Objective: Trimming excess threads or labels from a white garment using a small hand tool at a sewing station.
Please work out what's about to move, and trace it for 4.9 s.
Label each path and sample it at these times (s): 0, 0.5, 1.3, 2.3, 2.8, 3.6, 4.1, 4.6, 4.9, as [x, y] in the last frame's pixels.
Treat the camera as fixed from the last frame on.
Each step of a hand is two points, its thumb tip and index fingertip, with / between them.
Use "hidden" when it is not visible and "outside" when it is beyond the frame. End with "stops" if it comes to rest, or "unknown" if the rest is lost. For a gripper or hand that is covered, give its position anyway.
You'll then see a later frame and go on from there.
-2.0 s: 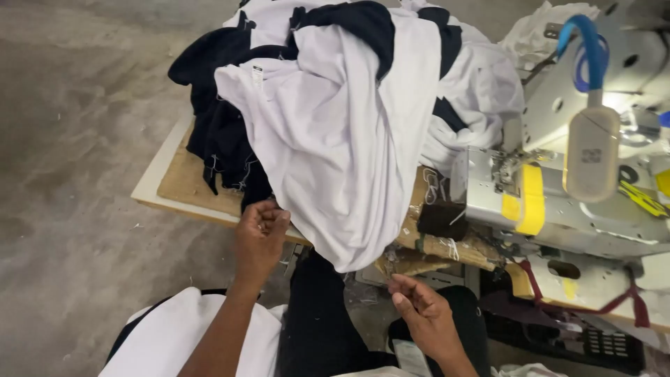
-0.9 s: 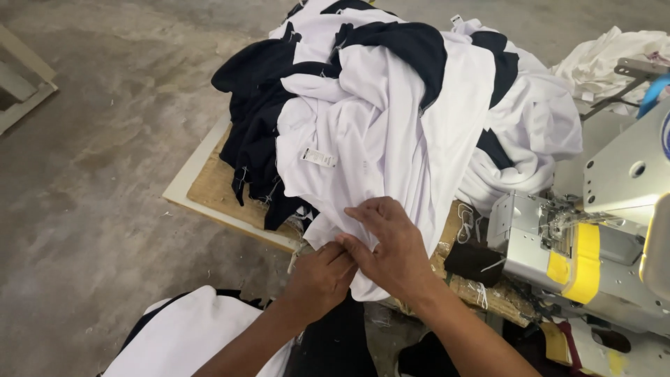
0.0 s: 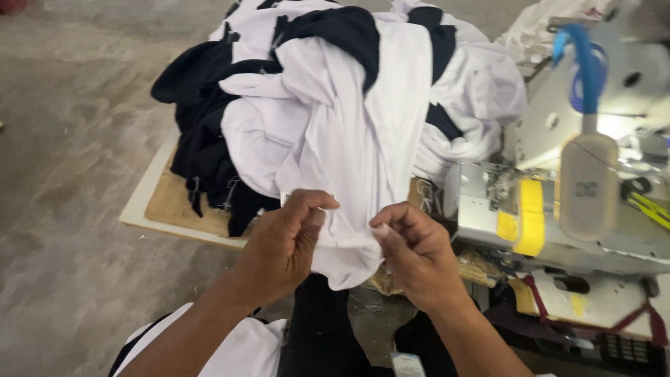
white garment with black panels and care label: [335, 141] [368, 143] [386, 160] [370, 137] [330, 232] [327, 143] [309, 153] [317, 165] [317, 168]
yellow and black thread snips: [647, 206] [647, 206] [647, 206] [647, 206] [647, 206] [647, 206] [645, 207] [637, 244] [522, 280]
left hand: [320, 218]/[333, 208] [481, 270]/[463, 287] outside/[353, 359] [505, 312]/[531, 302] [270, 209]/[298, 182] [438, 262]/[454, 245] [446, 268]/[450, 286] [482, 259]/[466, 292] [494, 258]/[507, 261]
right hand: [379, 230]/[372, 229] [525, 255]/[505, 247] [491, 345]/[473, 339] [478, 312]/[470, 317] unknown

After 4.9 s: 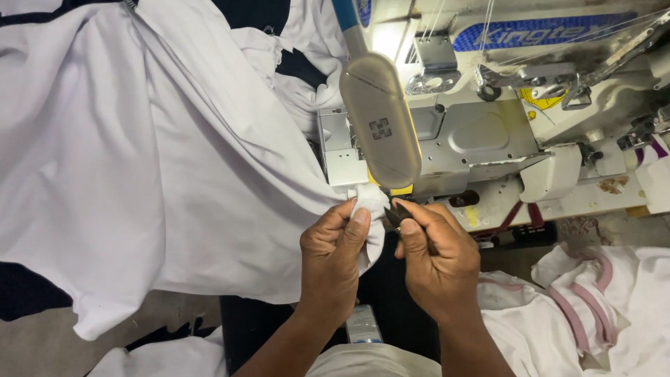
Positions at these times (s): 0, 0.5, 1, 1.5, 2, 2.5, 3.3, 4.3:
yellow and black thread snips: [404, 221] [407, 232] [411, 236] [391, 228] [400, 240] [401, 242] [396, 235] [403, 245]
left hand: [367, 212]/[383, 209] [365, 215]/[379, 209] [367, 220]/[376, 216] [366, 223]/[375, 227] [360, 222]/[372, 224] [361, 225]/[369, 222] [361, 224]/[371, 233] [359, 228]/[367, 227]
right hand: [407, 223]/[397, 202] [383, 222]/[399, 197] [384, 226]/[397, 201] [379, 230]/[387, 211] [381, 234]/[394, 211] [380, 234]/[393, 211] [380, 231]/[384, 213] [379, 239]/[386, 215]

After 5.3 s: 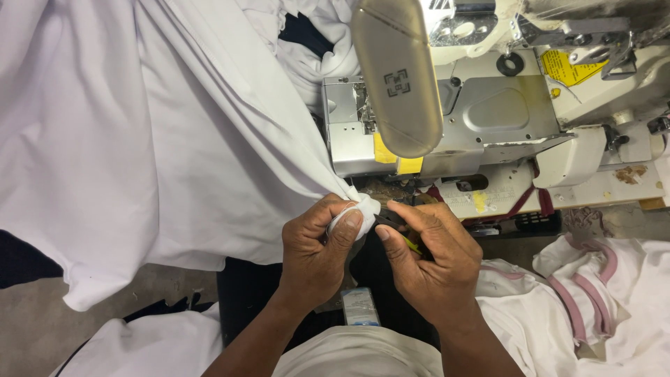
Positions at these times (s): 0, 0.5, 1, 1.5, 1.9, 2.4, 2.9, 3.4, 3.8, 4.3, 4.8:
white garment with black panels and care label: [152, 136] [150, 137] [149, 138] [147, 140] [147, 142] [145, 145] [148, 146] [149, 145] [148, 146] [145, 149] [140, 145]
yellow and black thread snips: [404, 235] [408, 232] [413, 230] [409, 236] [402, 250] [397, 238] [392, 234] [394, 241] [401, 248] [391, 261] [521, 140]
left hand: [356, 215]/[365, 217] [357, 216]/[364, 219] [365, 211]/[373, 224] [352, 216]/[364, 226] [348, 216]/[358, 229] [344, 217]/[354, 226] [345, 216]/[359, 221] [354, 218]/[359, 229] [346, 220]/[356, 221] [352, 231]/[359, 227] [336, 235]/[348, 246]
right hand: [381, 228]/[390, 205] [444, 212]/[437, 195] [374, 215]/[382, 220] [364, 236]/[378, 207] [375, 231]/[381, 242] [372, 237]/[388, 215] [369, 229]/[385, 211] [371, 246]/[381, 234] [364, 247]/[386, 220] [373, 234]/[387, 239] [494, 102]/[526, 110]

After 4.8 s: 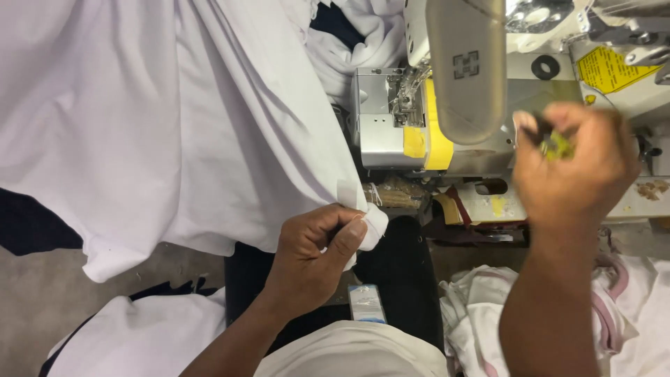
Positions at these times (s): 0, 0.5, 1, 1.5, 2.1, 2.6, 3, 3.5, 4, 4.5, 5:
white garment with black panels and care label: [178, 120] [176, 131] [157, 152] [157, 152] [163, 148] [169, 131] [172, 129] [168, 134] [169, 134] [173, 135] [178, 138]
yellow and black thread snips: [554, 145] [555, 100] stops
left hand: [362, 225]/[371, 238] [355, 296]/[362, 293] [324, 348]/[319, 360] [316, 303]/[324, 299] [319, 301]/[329, 307] [339, 253]/[345, 270] [346, 221]/[352, 244] [350, 212]/[356, 237] [351, 217]/[353, 243] [358, 234]/[362, 234] [359, 275]/[357, 266]
right hand: [526, 106]/[559, 116] [548, 84]/[561, 75] [335, 333]/[323, 315] [364, 338]/[355, 341] [345, 325]/[336, 298] [350, 223]/[348, 225] [365, 204]/[363, 201] [362, 222]/[368, 223] [370, 233]/[373, 231] [369, 230]/[374, 234] [388, 255]/[355, 244]

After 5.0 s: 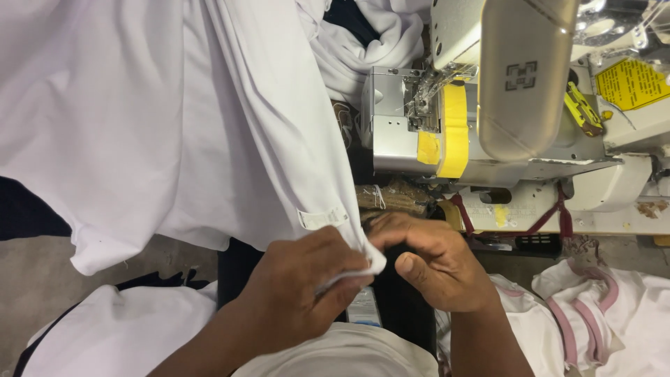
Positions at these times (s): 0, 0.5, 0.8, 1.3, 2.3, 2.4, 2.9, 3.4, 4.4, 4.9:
white garment with black panels and care label: [183, 126] [160, 143] [158, 148] [162, 151] [171, 135] [172, 134] [184, 132] [203, 123] [149, 126] [153, 137]
yellow and black thread snips: [582, 108] [582, 108] [582, 108] [582, 108] [582, 108] [582, 108] [582, 108] [582, 108] [426, 196] [352, 238]
left hand: [366, 280]/[364, 270] [333, 337]/[322, 349] [333, 346]/[316, 358] [326, 336]/[347, 317] [348, 244]/[325, 250] [350, 244]/[328, 250] [355, 251]/[329, 253] [336, 279]/[348, 268] [291, 222]/[268, 202] [303, 238]/[301, 212]
right hand: [400, 263]/[363, 248] [362, 322]/[355, 299] [343, 337]/[334, 315] [353, 321]/[350, 313] [364, 264]/[359, 256] [368, 260]/[365, 259] [364, 284]/[370, 292] [381, 287]/[373, 287] [516, 173]/[504, 172] [325, 238]/[318, 219]

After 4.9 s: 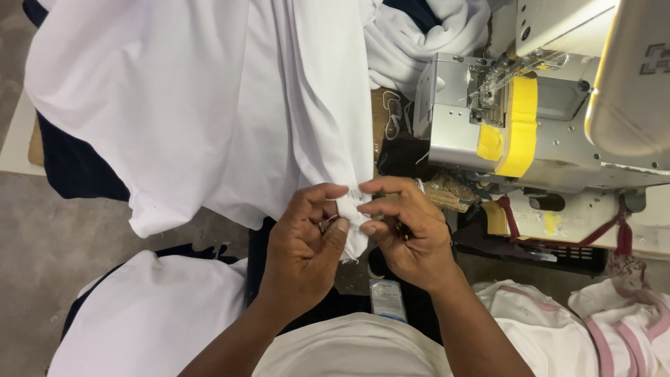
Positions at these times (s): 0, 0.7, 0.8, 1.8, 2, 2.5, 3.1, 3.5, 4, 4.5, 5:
white garment with black panels and care label: [215, 110] [217, 111] [215, 113] [226, 125] [225, 127] [227, 127] [232, 127] [227, 132] [227, 130] [229, 132] [231, 134]
yellow and black thread snips: [402, 227] [407, 229] [415, 230] [394, 257] [394, 258] [393, 257] [392, 260] [403, 251] [417, 238] [403, 272] [399, 265]
left hand: [347, 223]/[347, 198] [358, 237]/[355, 247] [360, 236]/[358, 243] [372, 245]/[373, 245] [371, 246]/[373, 242] [373, 246]/[375, 247] [377, 250]/[376, 252] [372, 252]/[371, 253] [369, 250]/[364, 257] [369, 245]/[365, 254] [375, 252]/[372, 256]
right hand: [368, 226]/[363, 206] [373, 228]/[372, 219] [404, 243]/[392, 196] [403, 263]/[392, 252] [404, 261]/[392, 254] [399, 261]/[396, 254] [397, 266]/[393, 259] [413, 274]/[400, 259] [387, 231]/[384, 234] [396, 278]/[393, 252] [395, 272]/[392, 255]

